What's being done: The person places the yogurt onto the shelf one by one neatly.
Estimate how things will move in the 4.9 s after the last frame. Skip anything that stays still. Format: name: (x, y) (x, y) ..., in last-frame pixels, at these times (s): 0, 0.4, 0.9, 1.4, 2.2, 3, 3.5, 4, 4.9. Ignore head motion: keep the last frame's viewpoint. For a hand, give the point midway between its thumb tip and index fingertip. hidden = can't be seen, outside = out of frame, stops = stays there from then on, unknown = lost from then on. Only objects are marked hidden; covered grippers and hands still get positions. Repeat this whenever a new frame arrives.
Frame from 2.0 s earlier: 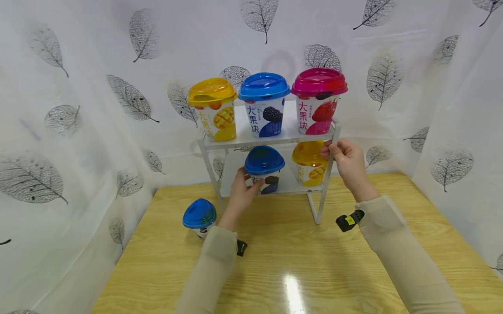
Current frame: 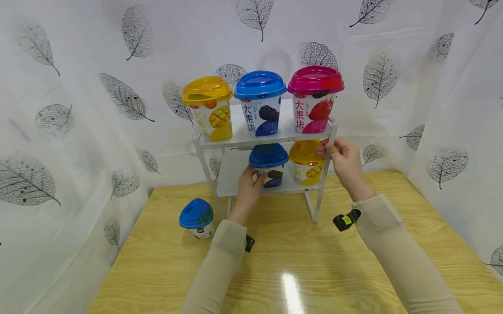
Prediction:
left hand: (262, 167) (260, 166) (257, 169) (250, 186) (198, 203) (198, 211) (199, 206) (201, 207) (198, 211)

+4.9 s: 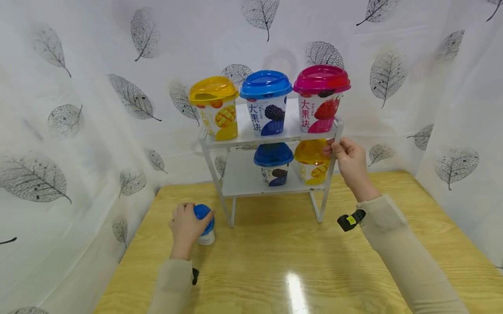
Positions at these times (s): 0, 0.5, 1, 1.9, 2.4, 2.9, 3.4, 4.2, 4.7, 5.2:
blue-lidded yogurt cup: (202, 223) (203, 225) (203, 225) (205, 225) (204, 225) (205, 225) (209, 227) (228, 221) (233, 199) (234, 187)
left hand: (204, 209) (206, 216) (204, 212) (200, 216) (199, 226) (205, 225) (208, 227) (225, 221) (231, 199) (236, 189)

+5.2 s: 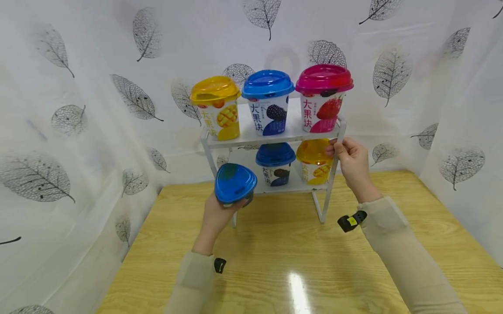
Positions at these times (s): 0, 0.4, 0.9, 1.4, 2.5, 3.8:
blue-lidded yogurt cup: (236, 187) (237, 182) (237, 177) (238, 175) (236, 171) (235, 170)
left hand: (238, 189) (239, 188) (237, 189) (238, 196) (239, 189) (264, 185)

